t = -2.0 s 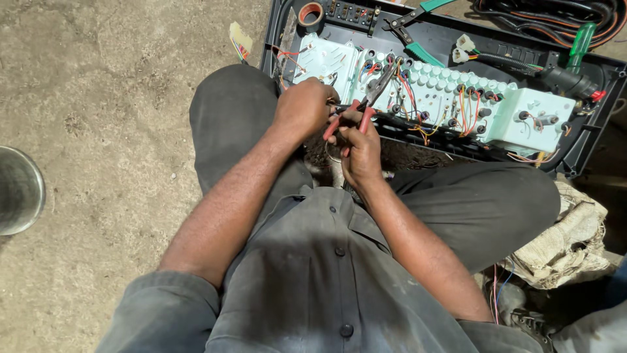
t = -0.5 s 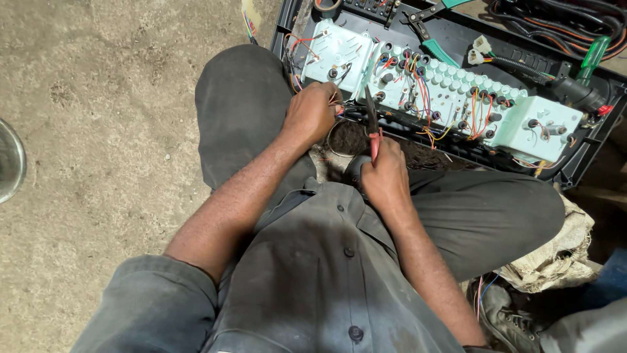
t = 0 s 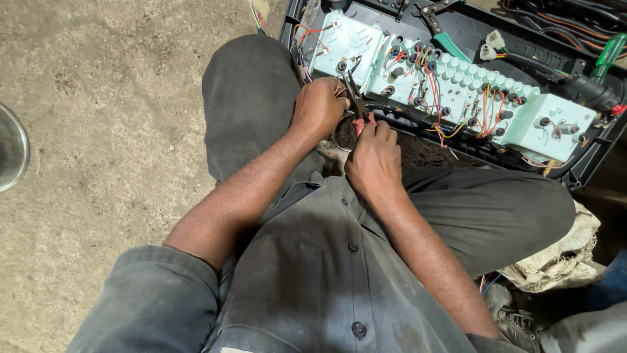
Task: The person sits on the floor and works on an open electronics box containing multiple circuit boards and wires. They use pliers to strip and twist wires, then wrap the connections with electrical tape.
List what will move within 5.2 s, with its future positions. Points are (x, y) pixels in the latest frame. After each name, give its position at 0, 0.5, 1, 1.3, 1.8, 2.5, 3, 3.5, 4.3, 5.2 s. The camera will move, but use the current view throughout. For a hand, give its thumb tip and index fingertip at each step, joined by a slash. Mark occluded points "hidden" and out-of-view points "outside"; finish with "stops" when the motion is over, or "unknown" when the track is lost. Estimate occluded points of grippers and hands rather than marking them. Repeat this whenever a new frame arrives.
red-handled pliers: (360, 109) (366, 100) (363, 96) (366, 95) (372, 100) (436, 83) (493, 46) (511, 34) stops
wire harness with white connector: (305, 75) (305, 75) (305, 75) (305, 75) (305, 75) (305, 75) (305, 75) (291, 85) (250, 33) (344, 15)
thin wire lead with small socket: (341, 92) (346, 88) (347, 87) (348, 84) (347, 82) (343, 79) (306, 42) (330, 135) hidden (350, 113)
left hand: (347, 101)/(343, 93) (354, 99)/(355, 88) (354, 93)/(350, 85) (354, 90)/(352, 84) (355, 88)/(353, 84) (351, 88)/(354, 81) (304, 60)/(320, 49) (332, 100)/(335, 105) (349, 91)/(344, 84) (352, 77)/(350, 75)
right hand: (359, 145)/(370, 130) (364, 125)/(374, 119) (367, 126)/(378, 117) (371, 114)/(378, 117) (388, 125)/(374, 124) (433, 99)/(422, 82) (494, 43)/(519, 39) (357, 85)/(354, 75) (377, 65)/(382, 68) (358, 78)/(356, 78)

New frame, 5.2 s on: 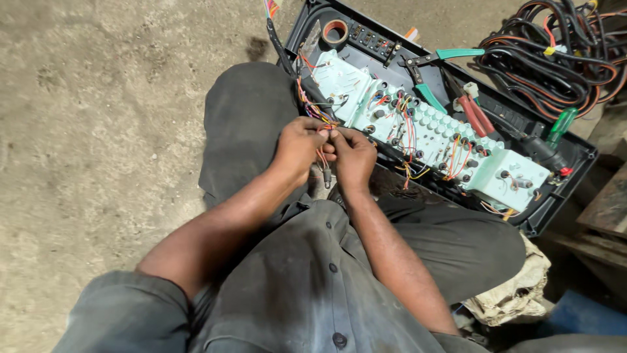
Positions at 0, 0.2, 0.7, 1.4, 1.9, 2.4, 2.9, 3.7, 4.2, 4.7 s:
wire harness with white connector: (315, 111) (315, 109) (310, 103) (305, 100) (302, 98) (301, 95) (300, 96) (305, 100) (303, 99) (296, 102)
thin wire lead with small socket: (324, 162) (320, 161) (308, 163) (319, 120) (316, 117) (315, 149) (309, 160) (316, 125) (314, 123) (305, 125)
left hand: (328, 131)/(327, 129) (328, 127)/(323, 126) (321, 123)/(323, 127) (313, 118)/(316, 116) (311, 118)/(318, 113) (319, 117)/(324, 117) (316, 117)/(319, 115) (314, 122)/(317, 119) (317, 123)/(319, 120) (309, 127)/(312, 124)
right hand: (334, 132)/(332, 131) (333, 131)/(331, 128) (329, 128)/(327, 125) (329, 121)/(324, 126) (333, 123)/(334, 119) (326, 120)/(331, 114) (327, 119)/(329, 118) (325, 123)/(328, 121) (325, 125)/(329, 122) (314, 137)/(322, 129)

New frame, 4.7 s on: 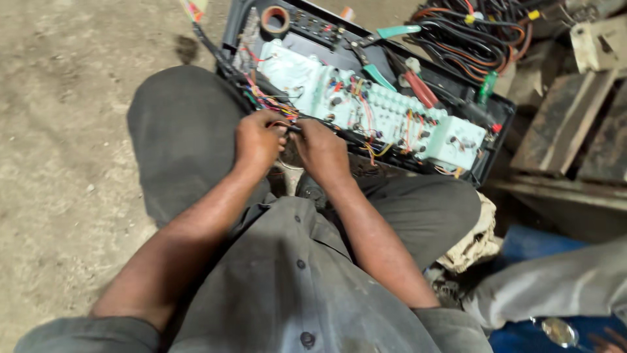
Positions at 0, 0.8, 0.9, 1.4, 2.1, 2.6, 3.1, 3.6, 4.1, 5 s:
roll of black electrical tape: (274, 22) (274, 22) (274, 22) (274, 22) (274, 22) (274, 22) (283, 22) hidden hidden (274, 135)
wire harness with white connector: (269, 103) (268, 105) (270, 105) (274, 105) (273, 111) (284, 117) (265, 109) stops
thin wire lead with small socket: (282, 126) (281, 127) (280, 126) (282, 126) (289, 165) (283, 159) (268, 159) (274, 162) (277, 157) (296, 167)
left hand: (285, 126)/(288, 123) (282, 128)/(284, 123) (281, 128)/(283, 122) (284, 127)/(286, 122) (280, 155)/(273, 153) (264, 115)/(275, 108) (295, 18)/outside (309, 310)/(330, 232) outside/(318, 321) (279, 143)/(273, 132)
right hand: (295, 136)/(301, 127) (293, 123)/(296, 125) (294, 122)/(293, 126) (303, 119)/(295, 126) (295, 125)/(286, 132) (295, 127)/(295, 137) (284, 119)/(280, 129) (286, 128)/(283, 139) (287, 129)/(283, 141) (289, 132)/(281, 139)

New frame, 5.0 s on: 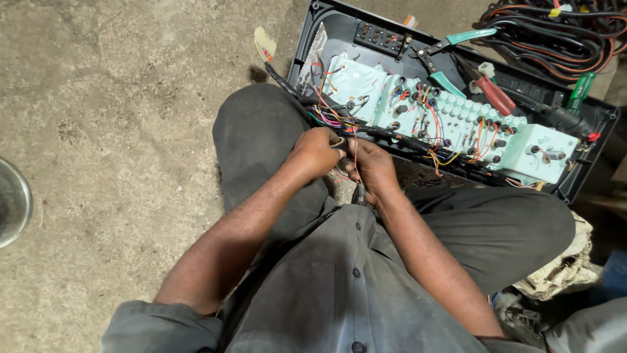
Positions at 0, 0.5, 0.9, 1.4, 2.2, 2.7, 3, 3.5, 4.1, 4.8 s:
roll of black electrical tape: (337, 145) (327, 135) (341, 143) (341, 140) (344, 133) (339, 138) (338, 135) (337, 137) (341, 134) hidden
wire harness with white connector: (331, 117) (336, 120) (331, 118) (331, 118) (331, 112) (331, 113) (331, 113) (331, 115) (330, 115) (329, 130)
thin wire lead with small socket: (358, 176) (346, 166) (345, 173) (343, 172) (337, 168) (336, 168) (337, 167) (339, 168) (340, 167) (343, 170)
left hand: (342, 153)/(336, 142) (330, 137)/(330, 135) (342, 146)/(340, 141) (344, 147)/(341, 141) (341, 134)/(339, 124) (337, 140)/(338, 133) (339, 136)/(337, 128) (336, 139)/(337, 130) (342, 134)/(342, 128) (391, 150)/(390, 145)
right hand: (352, 142)/(343, 149) (372, 133)/(362, 143) (360, 138)/(356, 142) (355, 136)/(352, 144) (362, 136)/(361, 138) (358, 136)/(348, 140) (355, 137)/(355, 133) (352, 140)/(347, 146) (353, 144)/(355, 142) (359, 150)/(361, 147)

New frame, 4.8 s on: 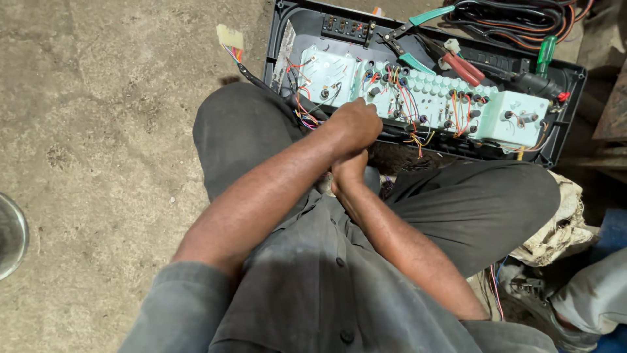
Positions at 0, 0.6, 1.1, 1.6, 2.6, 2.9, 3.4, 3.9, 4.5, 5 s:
roll of black electrical tape: hidden hidden (329, 140) (356, 131) (352, 139) (355, 140) (342, 149) (339, 157) (345, 148) (362, 136)
wire harness with white connector: (310, 118) (326, 122) (314, 125) (307, 125) (312, 127) (321, 134) (318, 127) (319, 124) (320, 122) (318, 119)
thin wire lead with small socket: (327, 153) (330, 154) (334, 163) hidden hidden hidden hidden hidden (342, 164) (339, 165)
left hand: (370, 127)/(370, 123) (315, 123)/(315, 126) (336, 144)/(330, 148) (357, 137)/(353, 130) (342, 142)/(343, 142) (349, 135)/(351, 149) (346, 132)/(345, 144) (344, 132)/(344, 136) (344, 131)/(343, 138) (337, 125)/(339, 132)
right hand: (341, 133)/(343, 131) (337, 135)/(341, 137) (342, 142)/(342, 141) (342, 149)/(347, 149) (347, 148)/(344, 147) (342, 152)/(348, 149) (347, 144)/(341, 151) (347, 147)/(354, 135) (353, 145)/(350, 142) (354, 138)/(350, 141)

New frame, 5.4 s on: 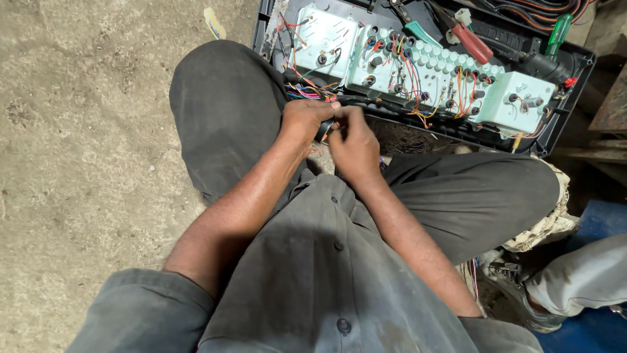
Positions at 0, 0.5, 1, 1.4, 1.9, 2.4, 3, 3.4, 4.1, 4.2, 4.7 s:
roll of black electrical tape: (325, 128) (342, 122) (350, 115) (337, 118) (352, 111) (332, 132) (327, 132) (324, 138) (327, 126) (324, 122) (322, 115)
thin wire lead with small socket: (330, 144) (333, 146) (327, 151) (327, 144) (323, 143) (329, 136) (337, 127) (342, 121) (332, 106) (332, 103) hidden
left hand: (336, 104)/(335, 109) (333, 102)/(334, 108) (334, 101)/(330, 111) (339, 101)/(337, 111) (333, 97)/(330, 107) (324, 111)/(327, 107) (328, 122)/(323, 120) (329, 134)/(331, 125) (321, 123)/(327, 109) (319, 119)/(326, 104) (318, 115)/(323, 102)
right hand: (336, 125)/(345, 112) (341, 119)/(338, 118) (342, 120)/(337, 115) (343, 121)/(348, 106) (345, 111)/(340, 112) (331, 109)/(333, 103) (330, 103)/(329, 112) (337, 103)/(335, 97) (336, 79)/(343, 77) (338, 82)/(345, 81) (332, 94)/(331, 95)

